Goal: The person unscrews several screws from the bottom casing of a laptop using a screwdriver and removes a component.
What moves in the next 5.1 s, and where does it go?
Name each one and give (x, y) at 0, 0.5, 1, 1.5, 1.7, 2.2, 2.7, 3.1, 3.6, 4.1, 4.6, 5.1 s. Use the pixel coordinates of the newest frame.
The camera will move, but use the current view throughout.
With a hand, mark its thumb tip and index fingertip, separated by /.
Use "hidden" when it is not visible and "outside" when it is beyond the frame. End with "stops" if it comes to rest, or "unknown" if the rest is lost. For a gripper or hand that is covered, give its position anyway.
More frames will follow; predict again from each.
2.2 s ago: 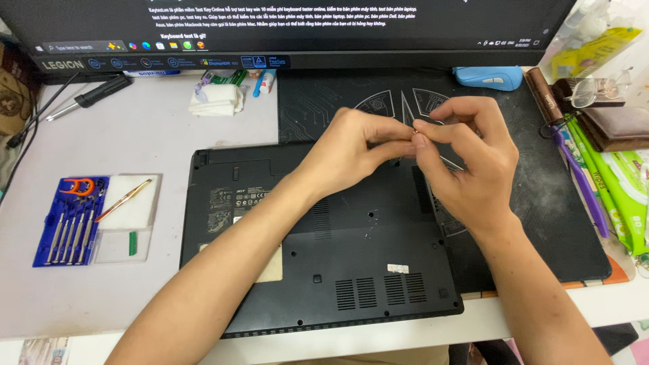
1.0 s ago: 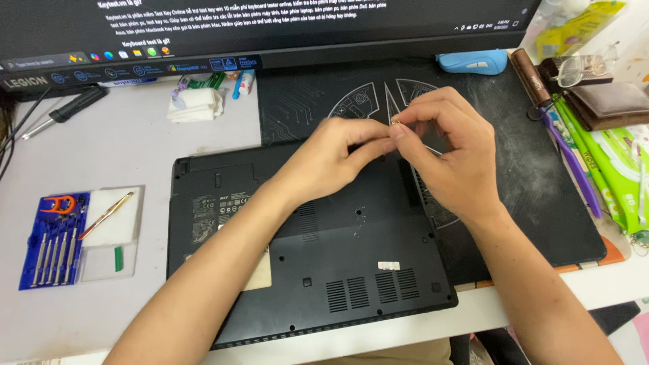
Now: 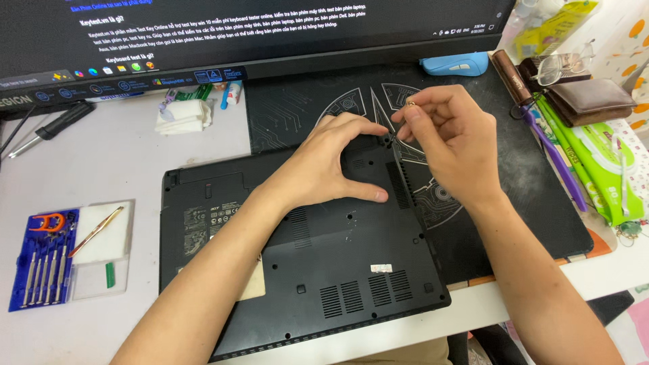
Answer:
small silver precision screwdriver: (402, 118) (407, 116) (411, 114) (406, 114) (410, 111) (399, 118) (402, 115) (403, 109) (402, 109) (413, 101) (414, 101) (438, 93)
left hand: (385, 200)/(387, 135) (399, 135)/(416, 125) (409, 129)/(425, 126) (415, 134)/(406, 129) (405, 122)/(428, 116) (409, 131)/(425, 131) (412, 130)/(411, 128) (399, 120)/(423, 106) (407, 127)/(422, 130) (414, 120)/(435, 102) (413, 118)/(436, 93) (393, 132)/(398, 124)
right hand: (410, 109)/(412, 105) (415, 106)/(409, 105) (421, 106)/(415, 102) (413, 105)/(413, 103) (414, 103)/(411, 102) (405, 111)/(401, 107) (404, 109)/(406, 104) (407, 104)/(412, 103) (407, 105)/(408, 105) (422, 95)/(420, 93) (422, 94)/(422, 91) (477, 64)/(474, 67)

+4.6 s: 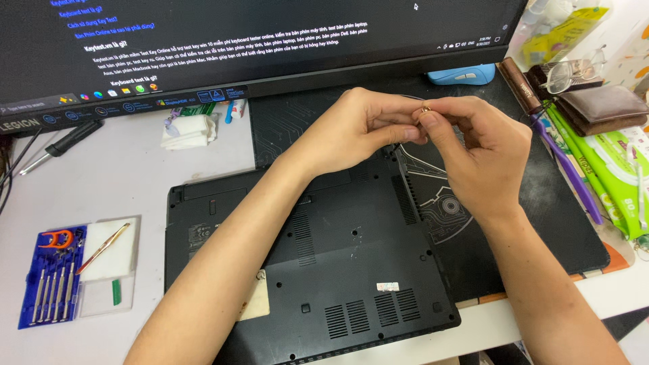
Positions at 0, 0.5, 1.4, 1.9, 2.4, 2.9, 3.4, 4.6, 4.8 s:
small silver precision screwdriver: (419, 119) (444, 111) (408, 123) (407, 123) (407, 121) (408, 116) (403, 125) stops
left hand: (418, 136)/(441, 110) (398, 149)/(402, 141) (410, 136)/(413, 143) (409, 135)/(417, 143) (407, 134)/(414, 123) (411, 126)/(422, 125) (406, 136)/(419, 131) (405, 136)/(409, 125) (408, 136)/(404, 123)
right hand: (427, 111)/(427, 108) (483, 82)/(480, 84) (413, 113)/(413, 112) (412, 116)/(414, 113) (416, 112)/(413, 109) (414, 108)/(412, 103) (407, 113)/(405, 110) (411, 112)/(410, 109) (411, 113)/(411, 109)

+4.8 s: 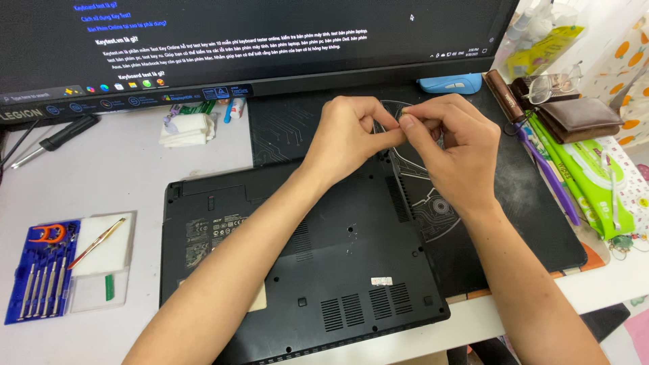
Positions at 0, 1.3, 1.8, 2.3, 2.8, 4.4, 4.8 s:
small silver precision screwdriver: (399, 123) (407, 126) (438, 109) (460, 118) (414, 133) (434, 133) hidden
left hand: (402, 135)/(399, 123) (392, 118)/(391, 122) (404, 145)/(391, 162) (391, 149)/(394, 155) (388, 139)/(390, 149) (378, 121)/(386, 131) (324, 150)/(360, 149)
right hand: (406, 113)/(406, 109) (426, 108)/(424, 98) (467, 91)/(463, 92) (492, 83)/(489, 85) (425, 121)/(428, 117) (460, 109)/(461, 100) (459, 109)/(459, 112)

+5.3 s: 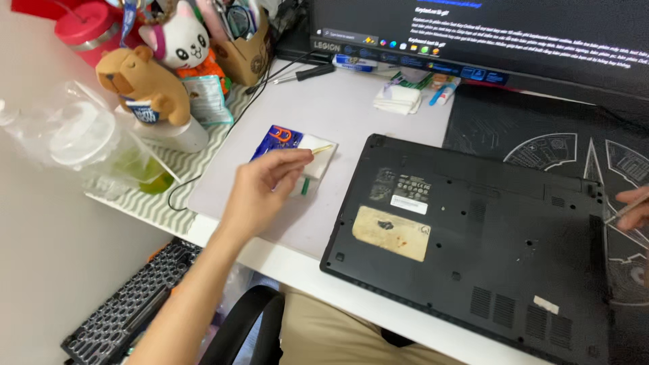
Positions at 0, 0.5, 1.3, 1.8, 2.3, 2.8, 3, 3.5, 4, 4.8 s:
left hand: (298, 173)/(310, 157) (284, 194)/(308, 167) (585, 283)/(618, 279) outside outside outside outside outside outside outside/(648, 301)

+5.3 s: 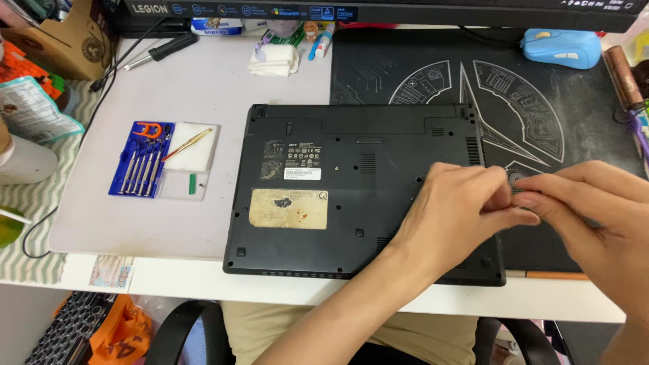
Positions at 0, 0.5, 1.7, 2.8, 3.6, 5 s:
small silver precision screwdriver: (513, 197) (505, 207) (575, 252) (544, 269) stops
left hand: (532, 216)/(498, 207) (529, 218)/(515, 210) (488, 243)/(496, 222) (551, 284)/(568, 286) (566, 292)/(563, 281) (557, 284)/(546, 296)
right hand: (524, 197)/(517, 184) (527, 202)/(513, 169) (546, 255)/(532, 261) (552, 260)/(604, 303) (549, 267)/(602, 308) (539, 270)/(601, 296)

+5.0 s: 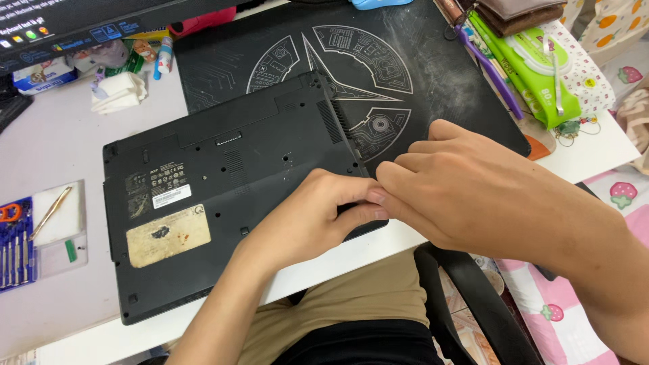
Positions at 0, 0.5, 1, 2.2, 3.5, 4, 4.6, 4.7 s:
small silver precision screwdriver: (377, 201) (381, 193) (287, 157) (258, 141) (255, 139) (254, 140) (264, 135) (260, 135)
left hand: (389, 208)/(386, 222) (364, 196)/(378, 194) (232, 181)/(245, 157) (258, 142)/(265, 152) (269, 142)/(269, 145) (267, 142)/(256, 153) (274, 151)/(251, 133) (260, 138)/(258, 121)
right hand: (371, 203)/(423, 204) (382, 184)/(431, 193) (288, 138)/(333, 145) (265, 133)/(309, 139) (263, 139)/(306, 136) (262, 138)/(305, 136) (276, 126)/(312, 132) (277, 125)/(311, 129)

